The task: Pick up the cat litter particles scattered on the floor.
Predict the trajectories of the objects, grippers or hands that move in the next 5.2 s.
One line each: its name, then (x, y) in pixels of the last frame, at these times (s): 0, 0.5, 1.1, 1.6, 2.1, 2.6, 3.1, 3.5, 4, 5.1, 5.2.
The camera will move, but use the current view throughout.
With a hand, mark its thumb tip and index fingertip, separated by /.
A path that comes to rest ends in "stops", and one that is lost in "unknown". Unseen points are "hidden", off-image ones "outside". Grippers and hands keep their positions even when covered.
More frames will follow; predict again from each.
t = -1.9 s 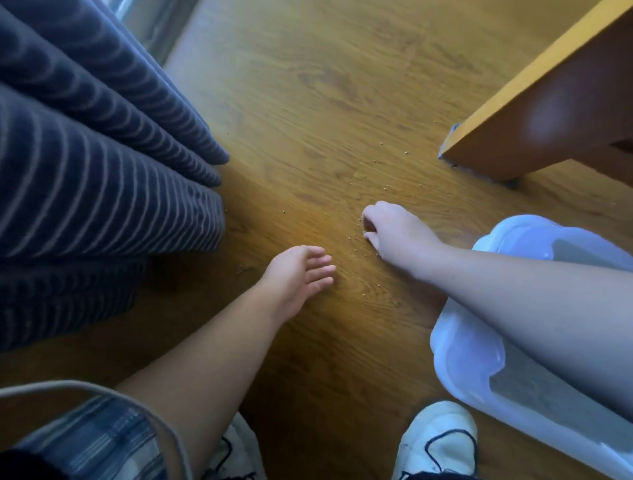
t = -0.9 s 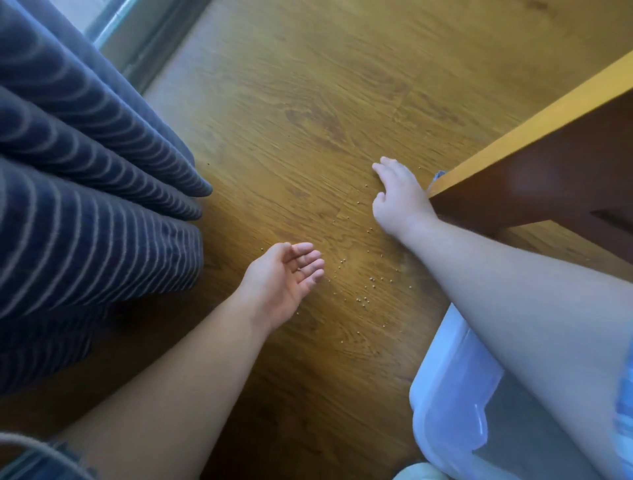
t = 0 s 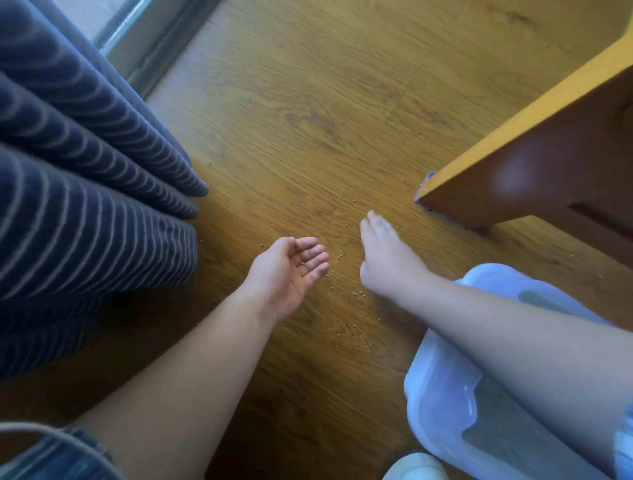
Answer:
small gray cat litter granules: (302, 263) (269, 289) (302, 311) (307, 321) (314, 317) (304, 325) (306, 324) (306, 329) (302, 330) (259, 308) (276, 304)
left hand: (296, 243)/(317, 243) (263, 270)/(283, 267) (299, 293)/(321, 296) (304, 304)/(327, 305) (307, 299)/(332, 303) (301, 310)/(323, 310) (302, 306)/(326, 311) (303, 313)/(325, 315) (298, 311)/(319, 315) (251, 290)/(276, 286) (269, 284)/(291, 280)
right hand: (371, 256)/(368, 214) (365, 248)/(340, 213) (371, 287)/(369, 271) (365, 278)/(365, 281) (342, 301)/(331, 303) (360, 292)/(359, 294) (361, 292)/(353, 294) (360, 294)/(353, 295) (322, 317)/(310, 316) (257, 262)/(257, 261) (272, 278)/(268, 282)

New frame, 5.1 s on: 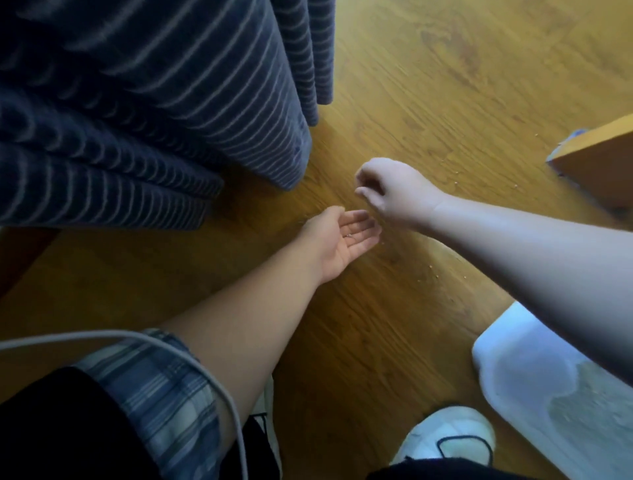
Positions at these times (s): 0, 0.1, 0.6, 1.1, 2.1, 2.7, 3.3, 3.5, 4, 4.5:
small gray cat litter granules: (349, 236) (368, 235) (377, 251) (367, 264) (338, 265) (327, 261) (373, 258) (379, 256) (373, 259) (376, 272)
left hand: (346, 215)/(369, 218) (366, 213)/(388, 215) (379, 233)/(399, 243) (370, 244)/(388, 258) (339, 247)/(358, 256) (326, 243)/(347, 251) (374, 237)/(398, 250) (383, 240)/(402, 249) (376, 242)/(396, 252) (381, 259)/(399, 269)
right hand: (359, 189)/(358, 188) (374, 206)/(368, 210) (421, 268)/(441, 268) (392, 260)/(410, 272) (376, 245)/(386, 253) (371, 247)/(368, 244) (418, 226)/(411, 230) (441, 264)/(446, 267) (449, 267)/(439, 275) (439, 267)/(449, 268)

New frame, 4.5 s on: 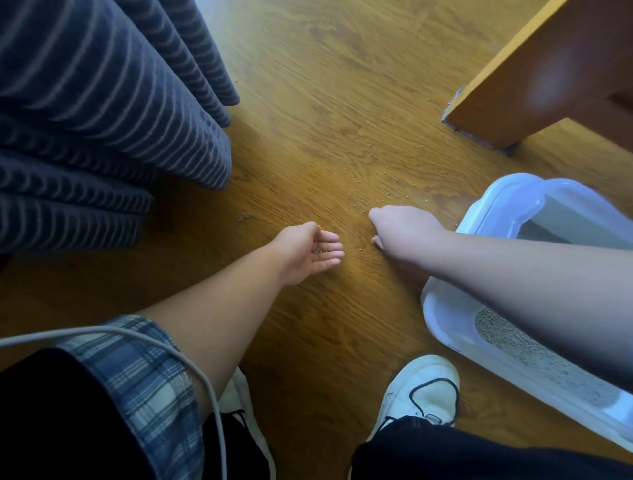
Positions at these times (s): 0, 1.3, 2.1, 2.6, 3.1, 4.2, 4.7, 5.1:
small gray cat litter granules: (318, 249) (327, 250) (316, 251) (331, 241) (326, 232) (322, 230) (339, 230) (348, 230)
left hand: (320, 236)/(338, 242) (327, 234)/(348, 242) (316, 237)/(336, 243) (331, 223)/(352, 231) (324, 218)/(344, 220) (319, 214)/(339, 215) (337, 216)/(357, 218) (346, 217)/(366, 218)
right hand: (374, 233)/(382, 231) (361, 231)/(354, 232) (359, 242)/(360, 244) (370, 203)/(363, 201) (363, 202)/(365, 204) (354, 196)/(353, 199) (395, 195)/(398, 198) (392, 189)/(391, 193)

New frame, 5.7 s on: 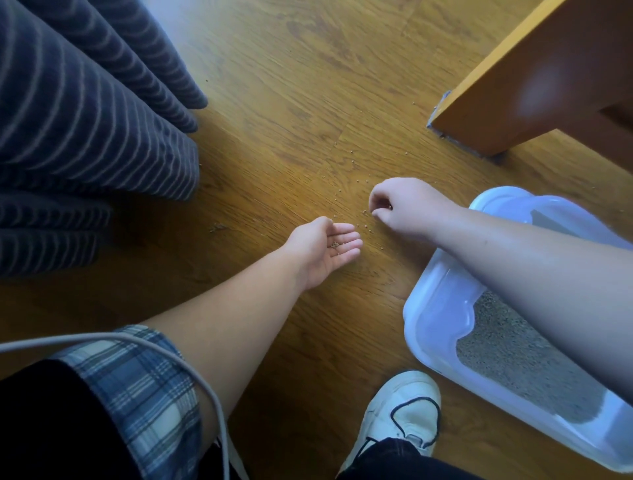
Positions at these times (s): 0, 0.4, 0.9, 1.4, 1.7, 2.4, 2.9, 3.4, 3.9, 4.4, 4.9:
small gray cat litter granules: (334, 245) (320, 243) (316, 242) (315, 247) (314, 252) (312, 252) (317, 250) (307, 250) (312, 247) (312, 234) (316, 231)
left hand: (332, 229)/(353, 232) (320, 230)/(340, 230) (314, 228)/(335, 228) (314, 233)/(334, 233) (313, 237)/(334, 237) (311, 237)/(331, 237) (316, 234)/(333, 234) (303, 235)/(325, 235) (308, 230)/(328, 233) (305, 218)/(329, 219) (310, 215)/(332, 216)
right hand: (375, 210)/(372, 214) (359, 229)/(364, 229) (364, 224)/(371, 225) (357, 223)/(363, 225) (356, 221)/(359, 224) (363, 216)/(354, 219) (329, 245)/(326, 245) (335, 214)/(335, 216) (328, 227)/(326, 228) (359, 155)/(352, 148) (354, 157)/(356, 161)

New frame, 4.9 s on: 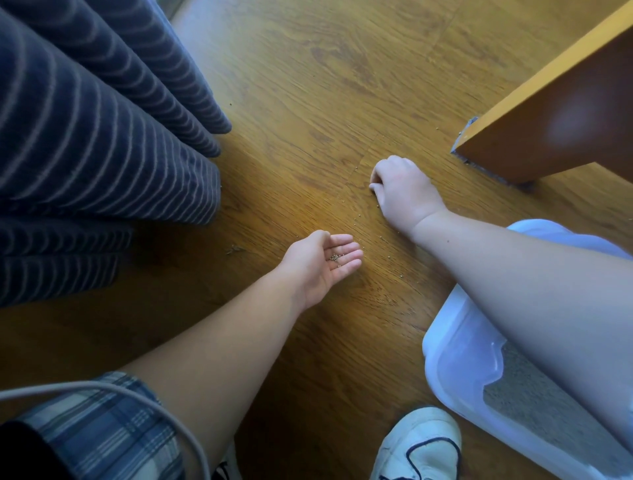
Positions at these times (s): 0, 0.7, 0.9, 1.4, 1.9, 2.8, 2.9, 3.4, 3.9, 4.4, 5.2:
small gray cat litter granules: (334, 257) (346, 259) (343, 260) (342, 259) (343, 264) (358, 272) (354, 273) (346, 274) (343, 276) (359, 278) (339, 277)
left hand: (328, 241)/(351, 242) (339, 242)/(363, 244) (336, 243)/(360, 245) (337, 242)/(360, 244) (338, 247)/(361, 248) (356, 255)/(378, 259) (352, 259)/(373, 261) (346, 260)/(367, 260) (343, 262)/(363, 262) (355, 258)/(379, 265) (338, 263)/(360, 264)
right hand: (375, 183)/(376, 186) (386, 208)/(382, 207) (379, 202)/(378, 203) (402, 195)/(401, 198) (390, 204)/(388, 208) (428, 225)/(422, 231) (428, 229)/(427, 232) (409, 227)/(412, 232) (398, 225)/(404, 231) (384, 246)/(376, 252) (394, 237)/(395, 243)

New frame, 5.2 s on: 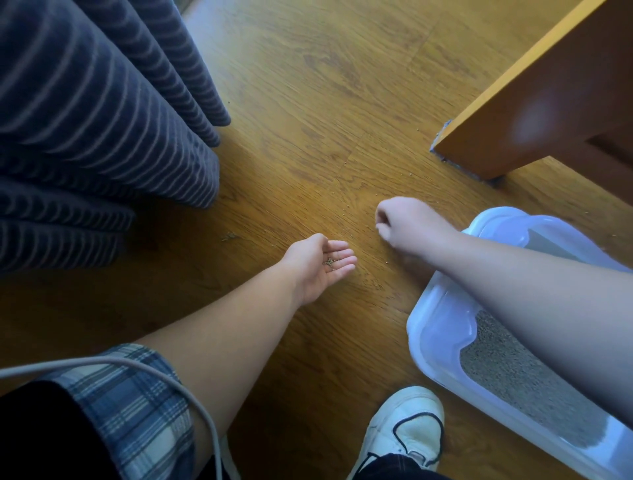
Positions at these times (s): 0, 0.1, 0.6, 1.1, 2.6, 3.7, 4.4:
small gray cat litter granules: (329, 261) (329, 261) (329, 262) (329, 260) (317, 254) (324, 263) (320, 264)
left hand: (328, 248)/(348, 249) (327, 248)/(347, 249) (327, 249)/(347, 249) (327, 244)/(345, 246) (315, 241)/(333, 239) (323, 248)/(342, 251) (320, 251)/(337, 251)
right hand: (380, 225)/(381, 230) (383, 213)/(384, 218) (370, 223)/(371, 228) (345, 241)/(342, 244) (345, 213)/(344, 216) (367, 224)/(362, 229) (351, 234)/(353, 234)

